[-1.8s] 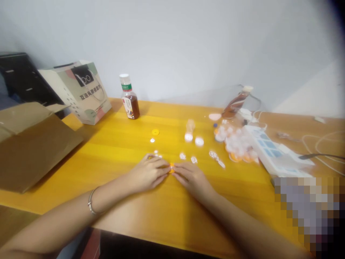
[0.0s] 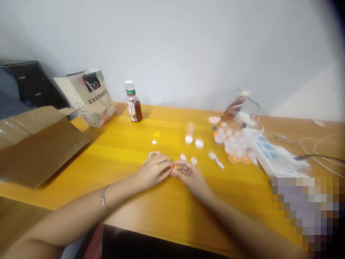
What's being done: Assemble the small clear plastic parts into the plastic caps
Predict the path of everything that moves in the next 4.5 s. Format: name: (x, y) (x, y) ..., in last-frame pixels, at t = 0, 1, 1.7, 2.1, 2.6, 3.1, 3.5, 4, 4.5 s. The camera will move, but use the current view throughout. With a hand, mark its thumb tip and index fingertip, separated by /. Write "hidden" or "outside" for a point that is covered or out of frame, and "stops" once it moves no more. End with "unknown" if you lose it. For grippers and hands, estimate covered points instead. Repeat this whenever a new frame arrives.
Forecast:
white round plastic cap: (189, 140) (189, 140) (164, 150) (165, 146) stops
left hand: (172, 169)/(173, 169) (183, 143)/(188, 139) (164, 152)/(165, 146) (166, 148)/(169, 144) (158, 158)/(159, 157) (159, 157)/(160, 156) (167, 168)/(173, 169) (166, 170)/(173, 169) (164, 168)/(175, 166)

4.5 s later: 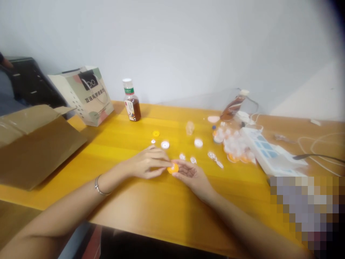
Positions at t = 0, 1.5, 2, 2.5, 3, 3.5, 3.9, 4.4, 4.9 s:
orange plastic cap: (173, 168) (176, 165) (175, 166) (174, 165) (175, 166) (173, 167) (174, 168) (175, 165) (180, 162)
left hand: (163, 169)/(174, 166) (169, 170)/(176, 168) (167, 169)/(175, 168) (174, 168)/(172, 162) (173, 166)/(173, 163) (172, 168)/(172, 164) (173, 171)/(172, 167) (171, 161)/(170, 157) (169, 147)/(172, 143)
right hand: (175, 174)/(172, 162) (175, 171)/(176, 160) (175, 172)/(175, 160) (175, 173)/(175, 161) (175, 173)/(175, 161) (174, 173)/(174, 162) (174, 174)/(174, 163) (175, 170)/(175, 160) (179, 166)/(180, 156)

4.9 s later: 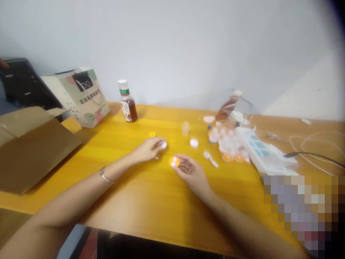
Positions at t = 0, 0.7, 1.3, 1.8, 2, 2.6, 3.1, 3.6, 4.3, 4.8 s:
orange plastic cap: (175, 162) (177, 161) (175, 164) (173, 167) (172, 168) (171, 171) hidden hidden hidden (172, 166)
white round plastic cap: (163, 145) (169, 159) (171, 162) (170, 164) (170, 165) (168, 168) (166, 170) (166, 171) (167, 168) hidden
left hand: (164, 148)/(168, 144) (168, 158)/(172, 157) (172, 163)/(173, 162) (172, 164)/(171, 164) (172, 164)/(169, 165) (172, 167)/(165, 171) (165, 175)/(173, 166) (165, 173)/(171, 171) (165, 170)/(173, 162) unknown
right hand: (174, 166)/(175, 156) (178, 166)/(176, 153) (174, 169)/(173, 156) (173, 171)/(172, 161) (173, 172)/(171, 162) (167, 176)/(168, 166) (168, 176)/(165, 168) (169, 176)/(164, 170) (170, 175)/(167, 166) (171, 172)/(175, 162)

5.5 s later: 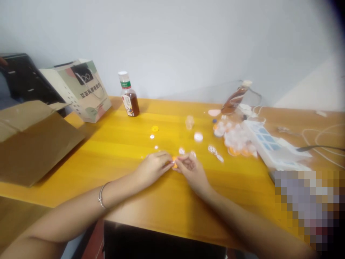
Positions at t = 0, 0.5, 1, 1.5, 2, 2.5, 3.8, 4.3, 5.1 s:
orange plastic cap: (175, 163) (176, 162) (176, 162) (178, 156) (177, 159) (177, 162) hidden hidden hidden
white round plastic cap: hidden hidden hidden (159, 162) (167, 156) (171, 159) (172, 167) (167, 164) (168, 168)
left hand: (173, 164)/(174, 165) (173, 164)/(176, 163) (172, 169)/(176, 166) (168, 165)/(172, 155) (166, 159)/(172, 152) (170, 164)/(174, 154) (169, 171)/(178, 164) (167, 168)/(174, 162) (181, 154)/(182, 153)
right hand: (175, 160)/(180, 161) (178, 158)/(181, 160) (180, 158)/(182, 159) (178, 161)/(180, 153) (177, 164)/(180, 155) (175, 167)/(177, 159) (172, 171)/(174, 164) (196, 145)/(200, 151) (210, 143)/(212, 146)

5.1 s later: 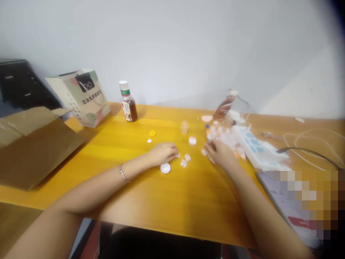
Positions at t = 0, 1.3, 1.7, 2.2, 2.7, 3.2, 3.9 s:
small clear plastic wheel: (177, 155) (167, 148) (165, 148) (168, 156) (169, 158) (169, 157) (180, 149)
small clear plastic wheel: (204, 152) (181, 148) (173, 150) (169, 157) (169, 159) (170, 158) (180, 149)
left hand: (177, 156)/(178, 156) (168, 150)/(165, 150) (165, 147)/(168, 143) (167, 156)/(171, 154) (166, 159)/(173, 156) (168, 157)/(173, 152) (171, 156)/(175, 147)
right hand: (203, 147)/(205, 149) (183, 149)/(183, 151) (175, 153)/(174, 154) (172, 159)/(168, 158) (170, 163)/(169, 163) (173, 160)/(169, 160) (181, 153)/(182, 148)

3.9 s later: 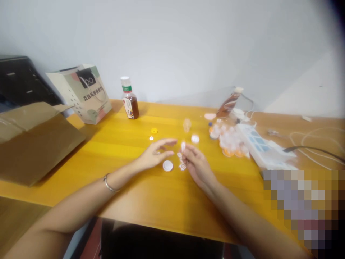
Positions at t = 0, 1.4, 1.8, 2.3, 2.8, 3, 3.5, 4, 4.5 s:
white round plastic cap: (168, 165) (168, 165) (168, 165) (168, 165) (168, 165) (168, 166) (169, 167) (171, 165) (179, 156)
small clear plastic wheel: (183, 147) (174, 154) (173, 155) (173, 155) (168, 156) (167, 161) (169, 162) (171, 162) (177, 152)
small clear plastic wheel: (183, 147) (174, 154) (173, 155) (173, 155) (168, 156) (167, 161) (169, 162) (171, 162) (177, 152)
left hand: (173, 153)/(178, 144) (172, 153)/(176, 150) (171, 153)/(176, 151) (173, 155)/(175, 151) (169, 157)/(170, 156) (168, 162)/(170, 161) (168, 165)/(170, 166) (172, 164)/(173, 162) (186, 130)/(190, 122)
right hand: (184, 151)/(184, 146) (178, 157)/(175, 154) (176, 158)/(174, 156) (175, 158)/(174, 159) (170, 167)/(173, 156) (168, 171)/(170, 163) (168, 170)/(169, 166) (169, 168)/(170, 164) (174, 162)/(175, 152)

